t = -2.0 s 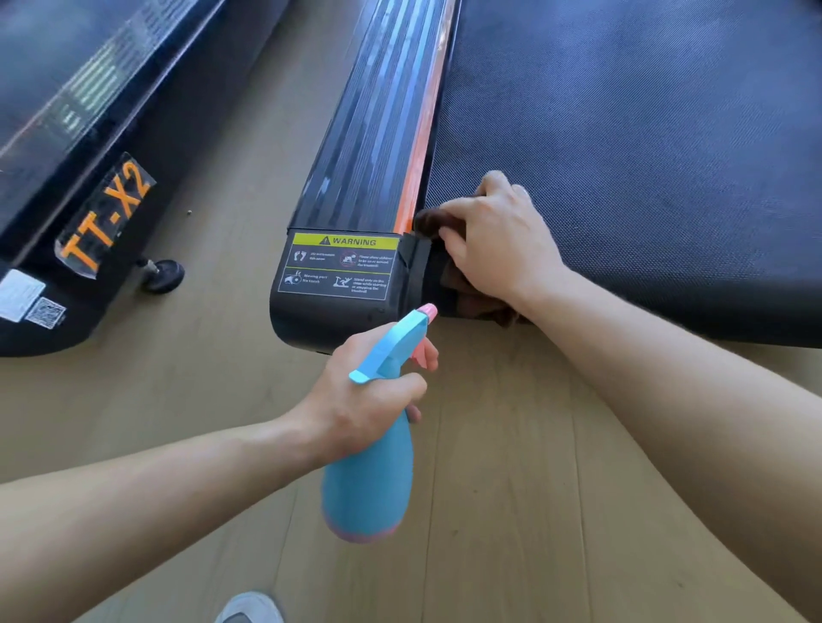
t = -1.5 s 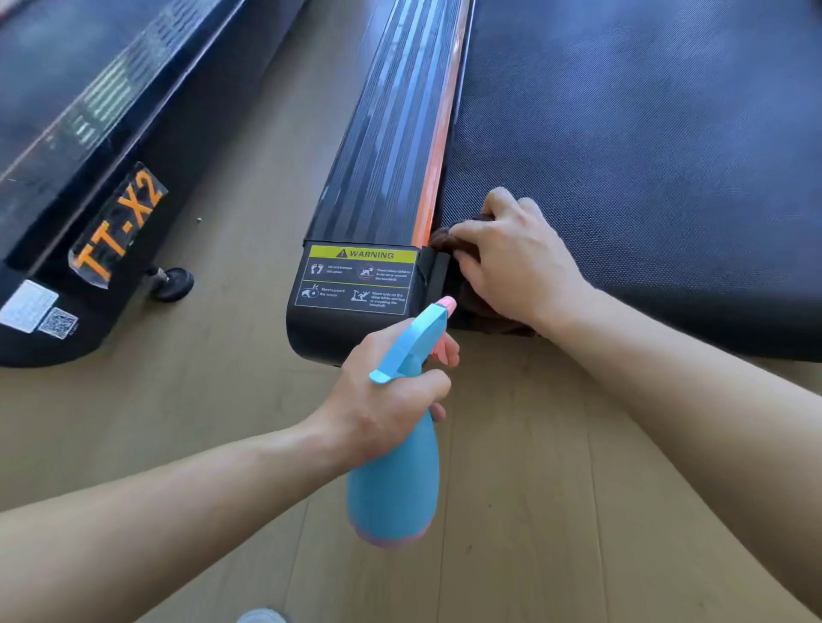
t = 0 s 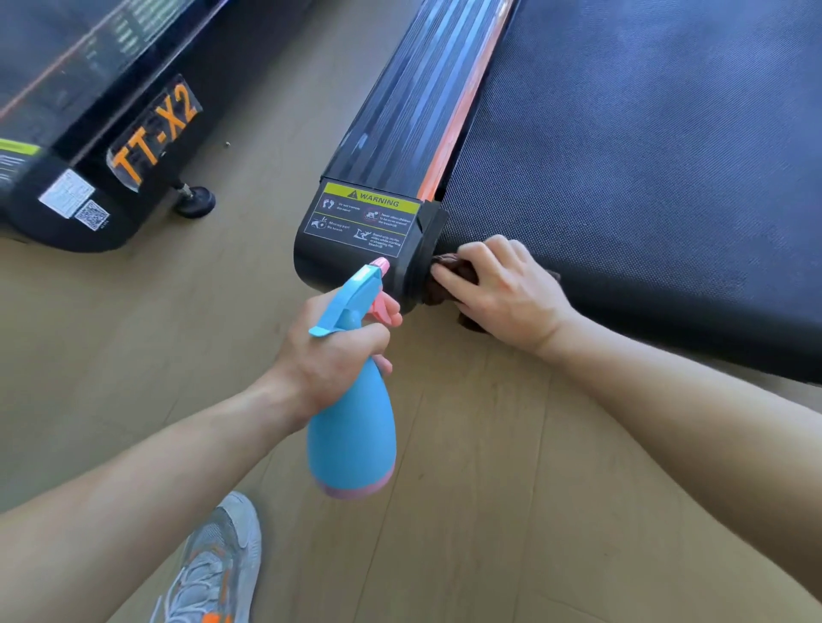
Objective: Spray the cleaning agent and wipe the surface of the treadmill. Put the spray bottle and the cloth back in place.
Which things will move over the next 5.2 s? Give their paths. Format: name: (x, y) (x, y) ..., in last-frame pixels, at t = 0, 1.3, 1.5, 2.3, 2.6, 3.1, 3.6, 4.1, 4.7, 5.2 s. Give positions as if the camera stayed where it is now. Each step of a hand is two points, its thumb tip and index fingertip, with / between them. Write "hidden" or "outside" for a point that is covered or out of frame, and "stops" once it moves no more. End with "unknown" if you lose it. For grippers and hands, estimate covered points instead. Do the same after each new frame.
blue spray bottle: (352, 392) (341, 372) (328, 377) (350, 364) (353, 366) (373, 361) (376, 369) (364, 368) (451, 292) (701, 207)
brown cloth: (459, 285) (483, 265) (468, 257) (483, 279) (467, 256) (468, 251) (471, 289) (482, 299) (596, 268) (816, 338)
left hand: (377, 338)/(394, 318) (362, 320)/(377, 303) (349, 326)/(364, 306) (372, 312)/(389, 295) (376, 316)/(392, 301) (399, 311)/(410, 296) (404, 315)/(417, 299) (392, 317)/(405, 302) (504, 239)/(520, 226) outside
right hand: (468, 276)/(448, 260) (479, 252)/(486, 244) (465, 220)/(462, 213) (473, 252)/(472, 240) (462, 225)/(461, 214) (466, 213)/(467, 210) (467, 273)/(474, 269) (481, 284)/(488, 277) (599, 238)/(600, 228) outside/(813, 279)

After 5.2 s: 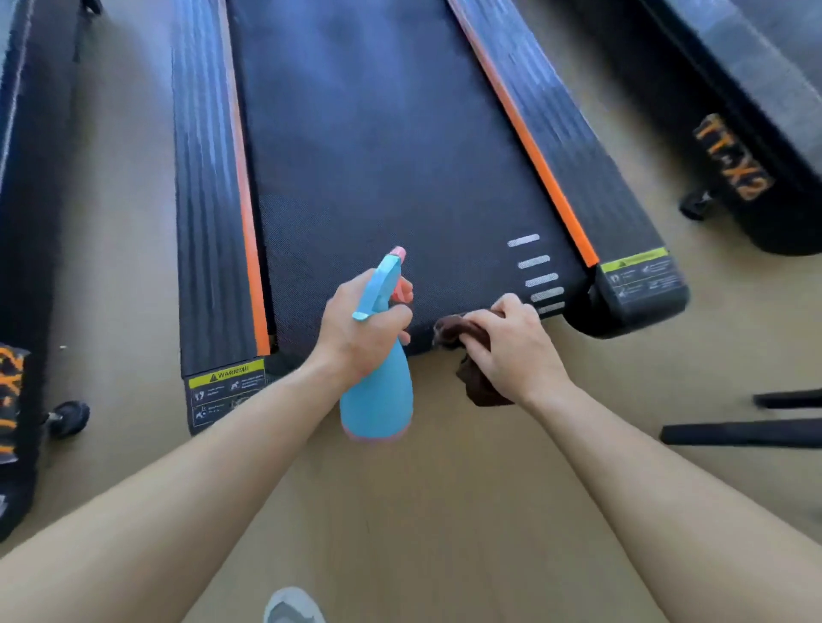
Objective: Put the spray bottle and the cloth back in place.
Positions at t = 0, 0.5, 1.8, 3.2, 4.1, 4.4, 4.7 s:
blue spray bottle: (378, 360) (734, 433) outside stops
brown cloth: (473, 356) outside outside hidden hidden outside outside
left hand: (399, 317)/(406, 310) outside outside unknown
right hand: (463, 334)/(463, 323) outside outside unknown

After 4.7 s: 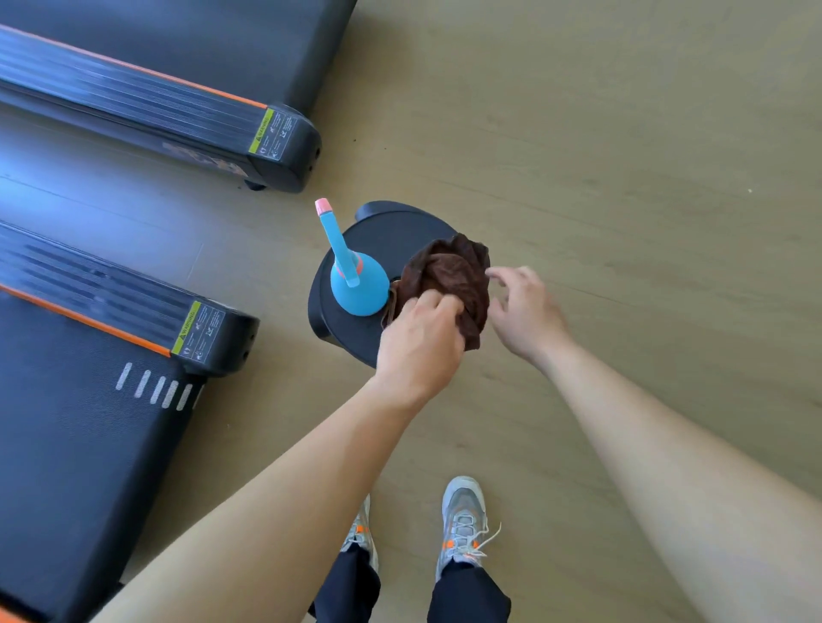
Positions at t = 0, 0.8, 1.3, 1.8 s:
brown cloth: (444, 283) (432, 310) (434, 303) (432, 320)
left hand: (450, 320)/(454, 309) (419, 355)/(419, 340) (432, 330)/(434, 326) (415, 344)/(412, 333)
right hand: (494, 301)/(487, 276) (465, 350)/(465, 346) (466, 334)/(464, 331) (423, 279)/(426, 279)

